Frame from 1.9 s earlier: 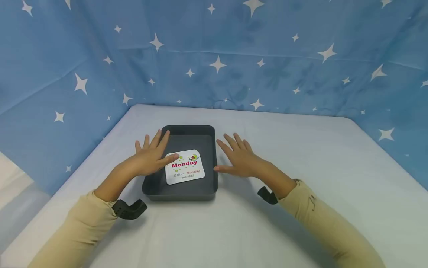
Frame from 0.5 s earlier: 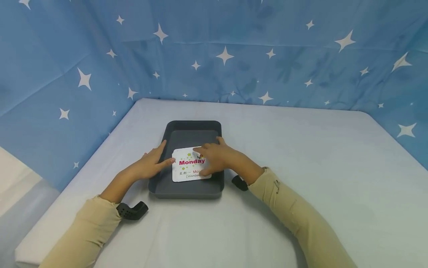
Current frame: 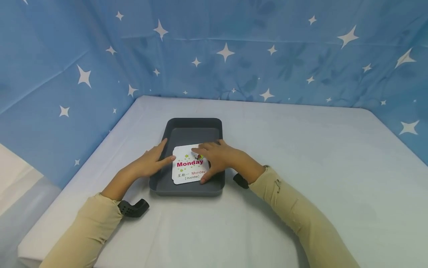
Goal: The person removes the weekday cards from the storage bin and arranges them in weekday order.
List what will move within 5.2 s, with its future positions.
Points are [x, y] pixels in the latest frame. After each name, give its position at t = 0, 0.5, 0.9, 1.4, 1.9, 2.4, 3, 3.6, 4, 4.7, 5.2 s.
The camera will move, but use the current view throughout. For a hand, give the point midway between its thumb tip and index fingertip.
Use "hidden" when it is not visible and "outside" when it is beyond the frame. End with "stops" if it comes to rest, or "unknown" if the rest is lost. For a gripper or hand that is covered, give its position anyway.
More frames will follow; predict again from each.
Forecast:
white Monday card: [191, 165] [191, 163] [190, 162] [198, 150] [239, 136] [240, 141] [242, 142] [241, 143] stops
right hand: [198, 165] [198, 165] [198, 163] [209, 153] [249, 142] [251, 144] [252, 146] [252, 146] [251, 149] [251, 149] [238, 142]

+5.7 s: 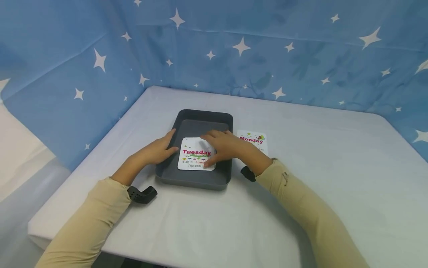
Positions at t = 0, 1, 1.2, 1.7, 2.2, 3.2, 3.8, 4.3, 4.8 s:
white Tuesday card: [197, 154] [201, 147] [202, 146] [209, 140] [227, 128] [286, 139] [285, 140] [285, 142] [287, 145]
right hand: [205, 151] [209, 145] [210, 143] [218, 134] [239, 123] [297, 128] [297, 130] [294, 138] [296, 143]

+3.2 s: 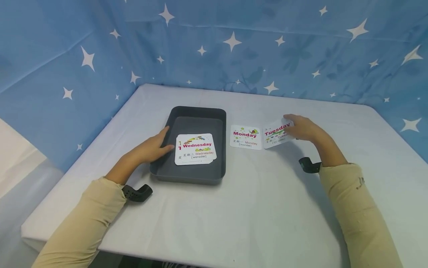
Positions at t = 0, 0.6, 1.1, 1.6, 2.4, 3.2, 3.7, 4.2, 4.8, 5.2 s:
right hand: [288, 122] [288, 124] [287, 132] [289, 136] stops

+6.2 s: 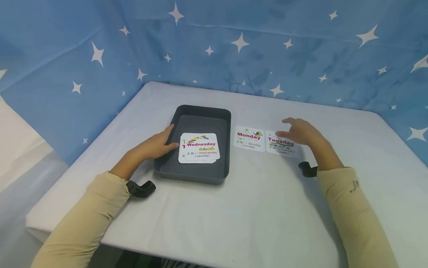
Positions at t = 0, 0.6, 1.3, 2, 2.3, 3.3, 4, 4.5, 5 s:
white Wednesday card: [201, 147] [201, 147] [201, 147] [202, 149] [204, 146] [212, 131] [237, 132] [260, 134] [290, 135]
right hand: [282, 130] [220, 125] [211, 144] [212, 145] [211, 143] [223, 128] [250, 131] [273, 133] [303, 132]

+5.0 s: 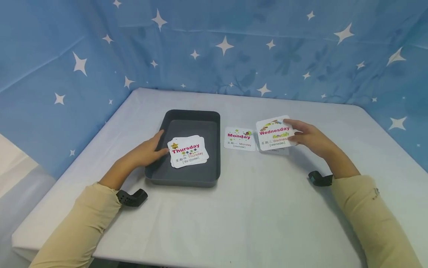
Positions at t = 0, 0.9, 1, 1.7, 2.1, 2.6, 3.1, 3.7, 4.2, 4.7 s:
white Wednesday card: [276, 133] [305, 138] [306, 138] [306, 142] stops
right hand: [289, 130] [319, 131] [320, 132] [321, 140] [320, 143] [316, 144] [307, 140] [203, 137] [193, 147] [193, 141]

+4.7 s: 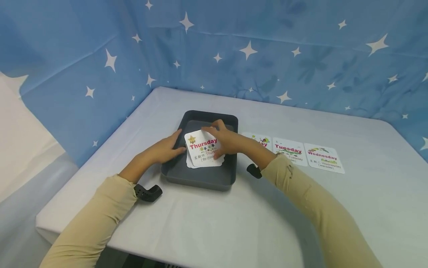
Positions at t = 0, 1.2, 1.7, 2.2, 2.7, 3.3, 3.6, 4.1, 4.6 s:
white Thursday card: [203, 147] [244, 146] [262, 160] [259, 171] stops
right hand: [210, 143] [255, 142] [270, 155] [268, 166] [267, 171] stops

